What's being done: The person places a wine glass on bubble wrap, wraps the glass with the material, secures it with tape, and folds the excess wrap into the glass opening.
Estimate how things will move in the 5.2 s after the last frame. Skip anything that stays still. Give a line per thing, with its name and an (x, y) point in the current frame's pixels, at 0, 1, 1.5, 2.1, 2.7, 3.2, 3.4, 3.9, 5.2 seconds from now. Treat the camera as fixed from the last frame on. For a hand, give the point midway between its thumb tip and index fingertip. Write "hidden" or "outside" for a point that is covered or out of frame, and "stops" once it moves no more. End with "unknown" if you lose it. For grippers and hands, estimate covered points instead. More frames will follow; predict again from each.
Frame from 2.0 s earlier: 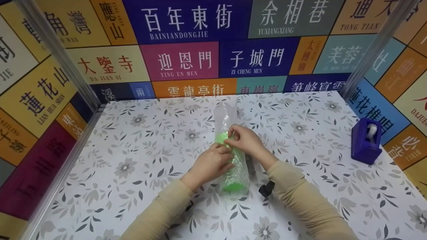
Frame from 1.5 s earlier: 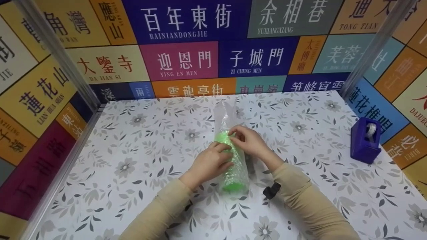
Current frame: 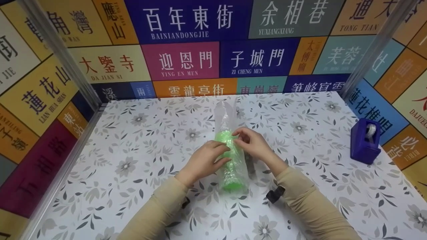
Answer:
green wine glass in bubble wrap: (231, 152) (231, 152) (230, 152) (229, 133) (230, 120) (230, 123) stops
left hand: (234, 151) (221, 136) (223, 137) (222, 121) (223, 118) (222, 120) (222, 120) (225, 122) (228, 123)
right hand: (238, 135) (245, 136) (243, 137) (243, 120) (245, 118) (245, 121) stops

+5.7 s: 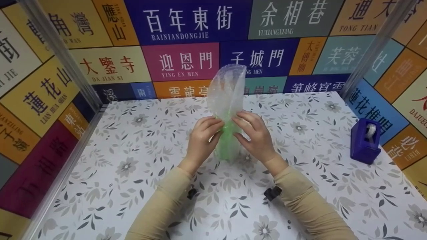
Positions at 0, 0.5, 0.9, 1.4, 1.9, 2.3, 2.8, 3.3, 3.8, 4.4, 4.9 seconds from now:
green wine glass in bubble wrap: (228, 125) (228, 126) (228, 127) (227, 128) (230, 128) (230, 129) (229, 130) (231, 131) stops
right hand: (238, 123) (234, 123) (233, 123) (234, 124) (234, 126) (235, 128) (236, 128) (248, 110) (240, 115) (240, 121) (241, 123)

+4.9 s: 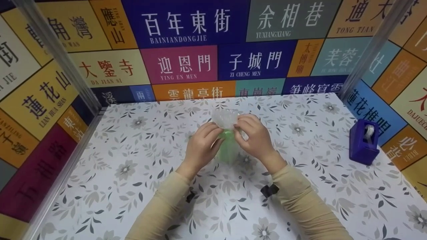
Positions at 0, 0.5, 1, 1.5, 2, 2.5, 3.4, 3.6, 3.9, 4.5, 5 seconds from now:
left hand: (228, 131) (227, 129) (235, 129) (237, 130) (235, 130) stops
right hand: (240, 126) (237, 128) (237, 129) (237, 130) (238, 130) (237, 128) (234, 130) (233, 131) (233, 132) stops

